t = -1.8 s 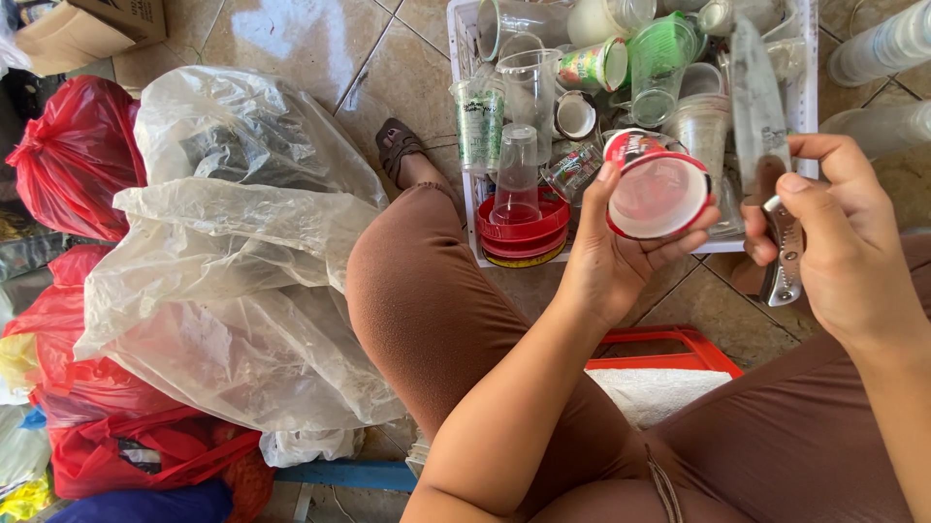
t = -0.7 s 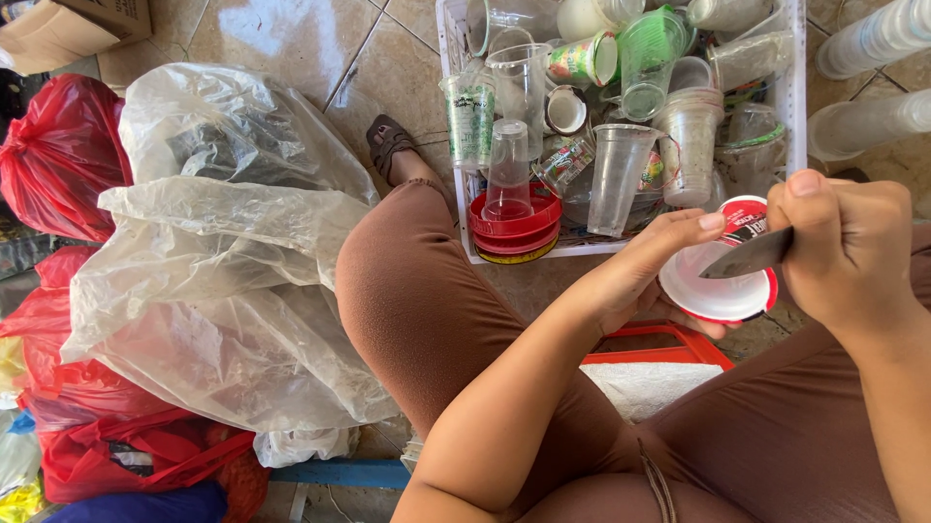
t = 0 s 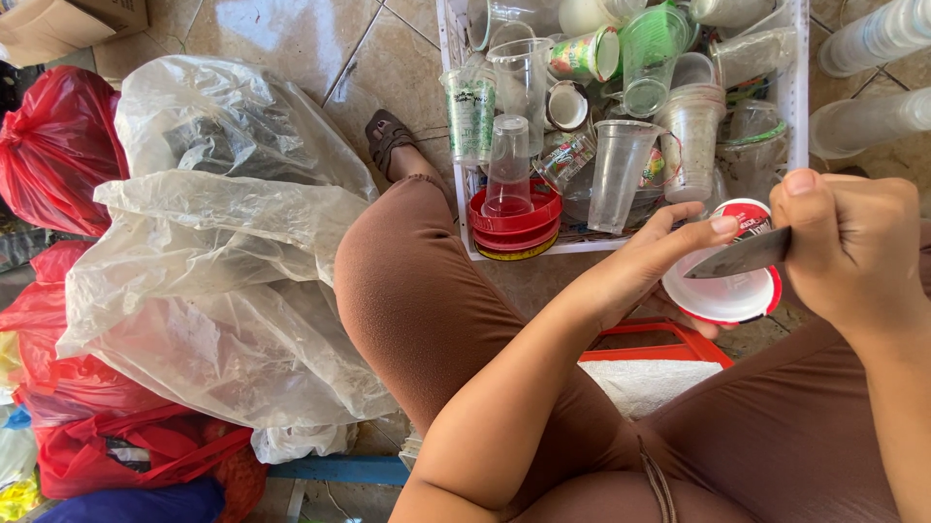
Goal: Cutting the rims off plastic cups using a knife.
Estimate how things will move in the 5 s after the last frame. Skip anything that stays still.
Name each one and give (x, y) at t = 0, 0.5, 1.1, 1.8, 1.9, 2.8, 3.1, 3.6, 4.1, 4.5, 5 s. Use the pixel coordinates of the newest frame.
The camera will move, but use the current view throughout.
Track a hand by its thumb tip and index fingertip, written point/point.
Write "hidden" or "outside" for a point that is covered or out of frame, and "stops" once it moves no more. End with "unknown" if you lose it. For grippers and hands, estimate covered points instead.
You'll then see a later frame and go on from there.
red and white plastic cup: (727, 259) (726, 255) (719, 251) (714, 252) (713, 251) (724, 255) (715, 253) (707, 253) (704, 245) stops
steel kitchen knife: (783, 244) (774, 246) (768, 246) (810, 244) (817, 241) (779, 259) (787, 251) (771, 257) (792, 230) (775, 239) (786, 234)
left hand: (718, 228)/(707, 214) (717, 229)/(718, 216) (705, 226)/(713, 210) (702, 234)/(718, 213) (699, 234)/(714, 210) (712, 236)/(706, 217) (702, 236)/(699, 218) (697, 230)/(696, 218) (696, 215)/(712, 215) (692, 213)/(693, 204) (689, 208)/(707, 204)
right hand: (793, 174)/(791, 245) (779, 185)/(786, 237) (776, 182)/(795, 244) (816, 174)/(839, 247) (822, 174)/(857, 246) (783, 184)/(817, 253) (792, 176)/(827, 251) (787, 184)/(810, 248) (817, 159)/(823, 233) (798, 166)/(813, 246) (813, 159)/(833, 245)

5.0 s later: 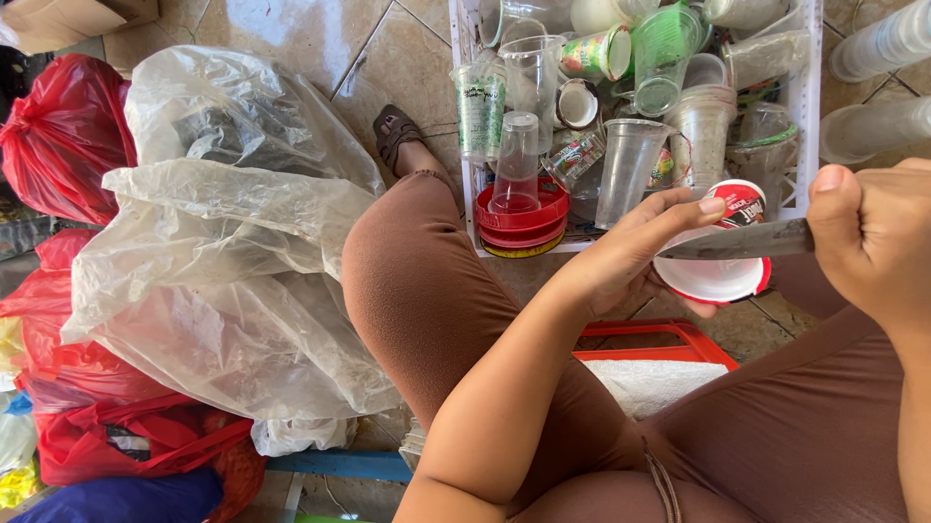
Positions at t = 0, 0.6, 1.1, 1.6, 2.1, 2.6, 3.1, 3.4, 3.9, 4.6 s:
red and white plastic cup: (720, 240) (723, 244) (720, 238) (724, 243) (720, 230) (695, 169) (701, 175) (703, 177) (705, 177) (712, 177)
steel kitchen knife: (799, 235) (771, 247) (808, 234) (775, 252) (817, 219) (834, 155) (884, 181) (885, 178) (887, 171) (888, 193)
left hand: (704, 206)/(719, 204) (712, 210)/(726, 204) (699, 204)/(710, 194) (715, 214)/(717, 196) (703, 196)/(690, 186) (669, 165)/(654, 153) (685, 181)/(660, 157) (691, 184)/(659, 157) (691, 187)/(657, 157) (703, 196)/(671, 154)
right hand: (829, 160)/(847, 247) (803, 173)/(817, 250) (840, 158)/(849, 236) (797, 179)/(822, 260) (850, 147)/(842, 234) (767, 192)/(816, 128) (769, 203)/(831, 123) (771, 201)/(788, 183) (778, 213)/(823, 165) (804, 201)/(871, 162)

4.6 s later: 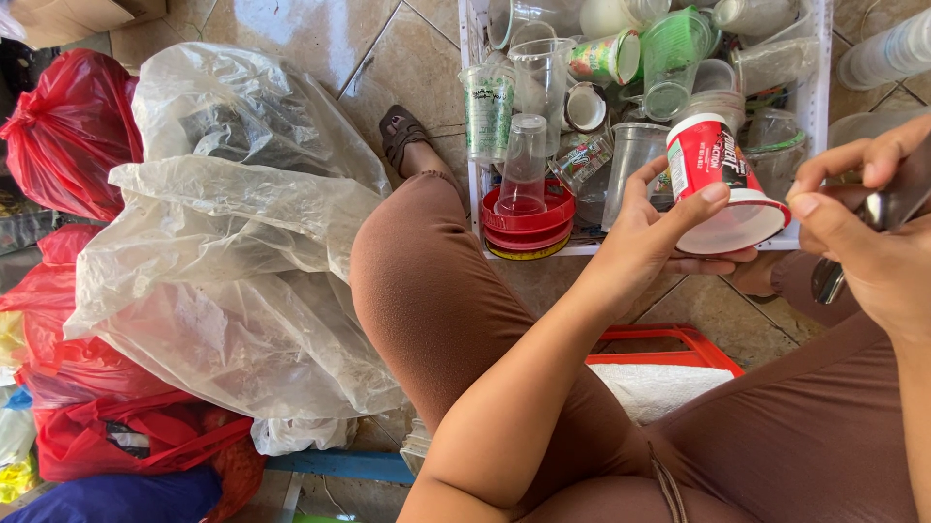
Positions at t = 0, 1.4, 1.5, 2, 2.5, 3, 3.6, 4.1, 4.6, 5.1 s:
red and white plastic cup: (717, 182) (682, 171) (681, 170) (687, 175) (706, 169) (723, 158) (725, 161) (703, 156) (701, 181) (755, 221)
steel kitchen knife: (892, 200) (879, 190) (876, 188) (866, 174) (874, 187) (875, 190) (868, 195) (871, 184) (850, 185) (882, 195)
left hand: (709, 200)/(676, 159) (650, 156)/(656, 155) (649, 154)/(655, 154) (653, 158)/(680, 145) (638, 153)/(704, 154) (661, 174)/(644, 136) (643, 161)/(632, 149) (684, 204)/(666, 146) (738, 237)/(645, 115) (774, 284)/(713, 139)
right hand: (808, 207)/(876, 169) (798, 189)/(876, 155) (792, 191)/(874, 156) (769, 200)/(844, 176) (784, 203)/(856, 176) (799, 197)/(861, 172) (794, 202)/(860, 178) (798, 203)/(855, 186) (909, 143)/(850, 188) (864, 174)/(856, 195)

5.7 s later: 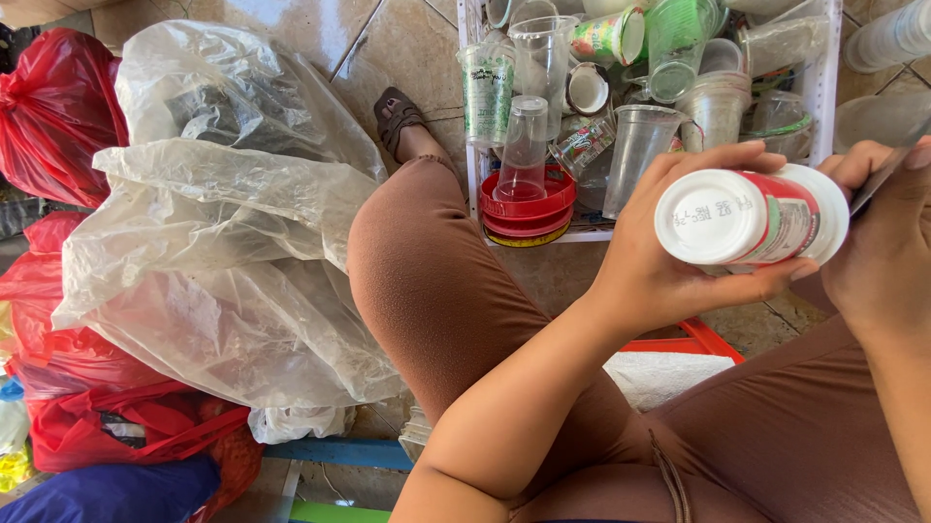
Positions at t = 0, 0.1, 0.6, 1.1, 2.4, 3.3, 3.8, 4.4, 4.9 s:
red and white plastic cup: (754, 216) (752, 215) (746, 209) (743, 203) (726, 194) (760, 225) (759, 225) (746, 212) (745, 203)
steel kitchen knife: (874, 186) (872, 186) (857, 190) (852, 192) (845, 187) (875, 168) (879, 178) (865, 167) (858, 165)
left hand: (790, 279)/(761, 157) (790, 279)/(765, 164) (788, 269)/(765, 184) (788, 259)/(749, 167) (778, 250)/(726, 154) (803, 292)/(776, 173) (800, 295)/(773, 172) (789, 284)/(756, 161) (795, 273)/(771, 172)
right hand: outside/(837, 213) (930, 157)/(834, 214) (918, 157)/(828, 216) (907, 153)/(821, 216) (902, 142)/(828, 208) (917, 153)/(837, 183) (927, 154)/(847, 205) (902, 150)/(802, 191) (895, 145)/(804, 197)

